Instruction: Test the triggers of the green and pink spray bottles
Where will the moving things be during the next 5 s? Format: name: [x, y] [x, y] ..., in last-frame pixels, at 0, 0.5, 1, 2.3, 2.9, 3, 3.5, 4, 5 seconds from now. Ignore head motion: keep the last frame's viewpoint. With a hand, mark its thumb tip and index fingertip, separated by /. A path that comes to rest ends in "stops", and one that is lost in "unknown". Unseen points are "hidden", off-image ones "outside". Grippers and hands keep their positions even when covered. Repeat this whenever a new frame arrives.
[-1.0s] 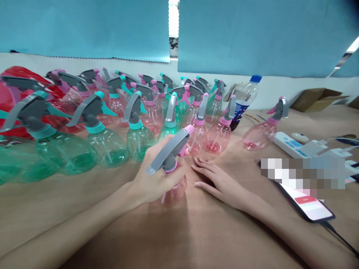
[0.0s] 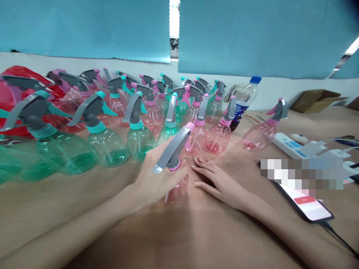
pink spray bottle with grey head: [174, 172] [174, 172] [174, 172] [174, 171] [174, 171] [176, 173] [198, 174] [271, 169] [244, 127]
left hand: [180, 162]/[186, 149] [182, 161]/[187, 155] [182, 162]/[189, 142] [179, 161]/[184, 148] [184, 161]/[190, 138] [185, 162]/[190, 137] [211, 164]/[209, 140] [297, 172]/[281, 131] [227, 172]/[228, 166]
right hand: [196, 186]/[191, 167] [196, 186]/[190, 167] [196, 186]/[190, 167] [196, 186]/[191, 167] [196, 185]/[191, 167] [196, 186]/[190, 167] [210, 202]/[206, 163] [255, 185]/[256, 161] [242, 135]/[247, 125]

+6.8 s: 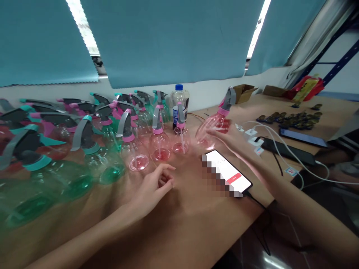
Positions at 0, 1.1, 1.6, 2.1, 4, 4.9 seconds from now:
pink spray bottle with grey head: hidden [121, 218] [96, 222] [81, 226] [91, 217] [86, 221]
left hand: [174, 179]/[174, 172] [126, 200]/[126, 175] [96, 209]/[95, 205] [92, 210]/[90, 203] [108, 199]/[99, 195] [98, 206]/[95, 200]

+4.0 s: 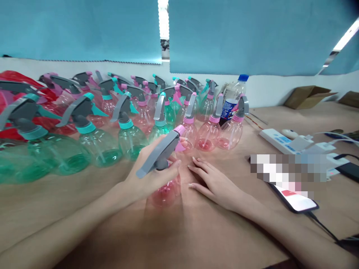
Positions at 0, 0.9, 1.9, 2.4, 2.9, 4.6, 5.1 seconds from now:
left hand: [178, 162]/[173, 156] [174, 164]/[174, 159] [172, 165]/[167, 164] [177, 162]/[175, 157] [178, 163]/[182, 146] unknown

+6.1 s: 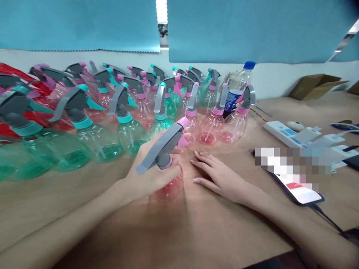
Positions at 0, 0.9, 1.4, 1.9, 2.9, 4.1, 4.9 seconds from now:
left hand: [180, 161]/[187, 136] [177, 158]/[181, 144] unknown

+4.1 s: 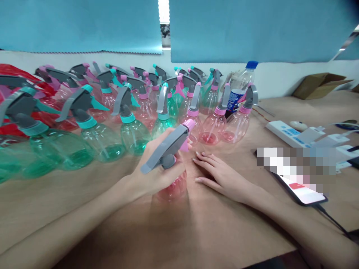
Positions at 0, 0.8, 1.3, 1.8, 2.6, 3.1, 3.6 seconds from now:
pink spray bottle with grey head: hidden hidden [195, 166] [256, 164] hidden hidden hidden
right hand: [196, 180]/[191, 161] [195, 180]/[192, 158] [210, 210]/[198, 159] [238, 197]/[238, 159] unknown

